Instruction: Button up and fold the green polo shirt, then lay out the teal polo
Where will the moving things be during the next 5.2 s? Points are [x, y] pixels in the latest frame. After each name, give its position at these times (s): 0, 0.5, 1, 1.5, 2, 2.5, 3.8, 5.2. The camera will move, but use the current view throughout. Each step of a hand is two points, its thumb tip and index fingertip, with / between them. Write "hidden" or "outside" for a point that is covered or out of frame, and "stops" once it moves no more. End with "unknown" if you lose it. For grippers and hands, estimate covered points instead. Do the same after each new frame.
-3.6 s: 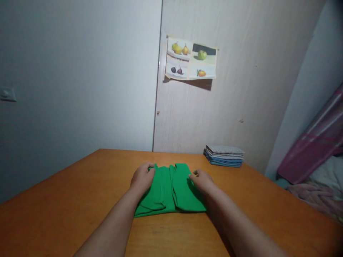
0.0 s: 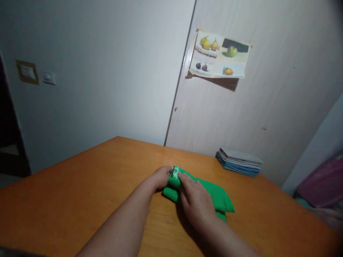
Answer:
green polo shirt: [204, 193] [194, 193] [202, 195] [201, 194] [195, 192] [192, 182] [192, 184] [192, 191]
right hand: [184, 191]/[180, 176] [192, 169]/[188, 166] [181, 192]/[176, 178] [172, 199]/[173, 182] [233, 190]/[224, 189] [230, 213]/[225, 215] [217, 193]/[221, 197] [220, 211]/[209, 198]

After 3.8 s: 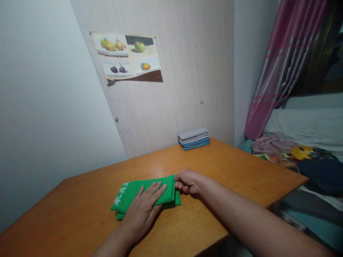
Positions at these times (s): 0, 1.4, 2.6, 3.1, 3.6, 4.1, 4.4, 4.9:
green polo shirt: [147, 189] [149, 196] outside outside hidden hidden hidden hidden
left hand: [159, 206]/[166, 188] [123, 217]/[133, 200] outside/[96, 241] outside outside outside unknown
right hand: [176, 181]/[177, 184] [176, 197]/[166, 192] [199, 212]/[188, 195] outside outside unknown

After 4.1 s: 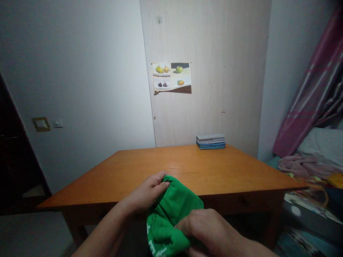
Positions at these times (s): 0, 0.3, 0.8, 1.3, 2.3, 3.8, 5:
green polo shirt: [173, 213] [174, 220] [173, 213] [164, 201] [176, 164] [180, 177] [178, 179]
left hand: [174, 184]/[172, 187] [176, 194]/[178, 196] [178, 203]/[177, 196] [146, 182]/[147, 173] [160, 160]/[158, 158] [174, 173]/[169, 167] [175, 176]/[167, 168]
right hand: [187, 246]/[180, 241] [189, 214]/[185, 210] [182, 209]/[181, 192] [197, 225]/[190, 187] [201, 156]/[195, 153] [192, 151]/[190, 157] [180, 173]/[186, 163]

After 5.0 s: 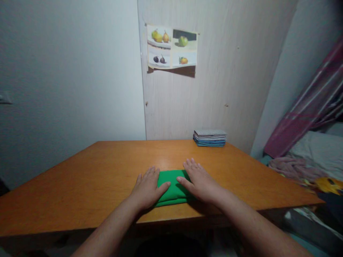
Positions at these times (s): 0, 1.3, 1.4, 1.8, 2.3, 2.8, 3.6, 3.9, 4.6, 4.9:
green polo shirt: [173, 188] [177, 184] [176, 184] [175, 184] [173, 188] [170, 185] [170, 186] [170, 185] [173, 170] [170, 176]
left hand: [169, 183]/[159, 170] [190, 204]/[188, 179] [190, 205]/[188, 179] [182, 206]/[187, 182] [168, 202]/[176, 186] [172, 207]/[180, 184] [175, 207]/[184, 186] [176, 203]/[181, 185] [174, 162]/[172, 153] [165, 154]/[163, 147]
right hand: [177, 181]/[183, 165] [214, 180]/[210, 176] [213, 182]/[208, 176] [202, 195]/[198, 187] [211, 186]/[209, 179] [198, 180]/[199, 174] [204, 191]/[198, 183] [202, 216]/[191, 186] [183, 154]/[180, 143] [188, 154]/[184, 138]

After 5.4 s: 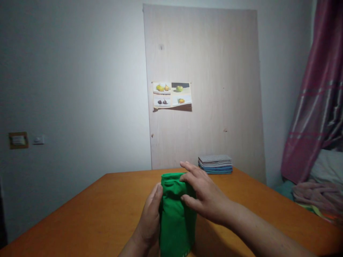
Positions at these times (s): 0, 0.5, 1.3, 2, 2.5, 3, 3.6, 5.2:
green polo shirt: [177, 214] [177, 219] [179, 219] [180, 218] [181, 221] [186, 204] [186, 217] [190, 219]
left hand: [164, 186]/[173, 182] [175, 184]/[177, 176] [180, 182]/[186, 179] [179, 188]/[182, 183] [181, 186]/[183, 178] [178, 222]/[180, 202] [167, 227]/[171, 226] [165, 223]/[164, 212]
right hand: [186, 197]/[181, 185] [187, 199]/[183, 201] [191, 196]/[190, 196] [187, 198]/[188, 176] [180, 205]/[187, 187] [195, 180]/[195, 180] [219, 223]/[213, 221] [176, 234]/[168, 220]

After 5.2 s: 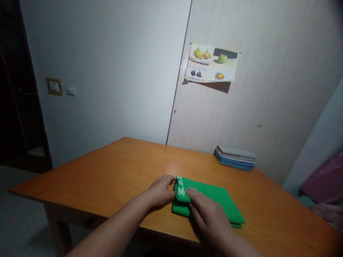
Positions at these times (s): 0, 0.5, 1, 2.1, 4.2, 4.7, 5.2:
green polo shirt: [206, 198] [206, 200] [207, 199] [193, 199] [198, 192] [200, 203] [197, 215]
left hand: [180, 194]/[179, 184] [172, 183]/[174, 180] [190, 192]/[185, 179] [192, 205]/[182, 180] unknown
right hand: [192, 206]/[185, 192] [189, 222]/[181, 199] [195, 222]/[186, 207] [200, 197]/[199, 182] [203, 189]/[206, 180] [203, 202]/[208, 189] [207, 229]/[214, 201]

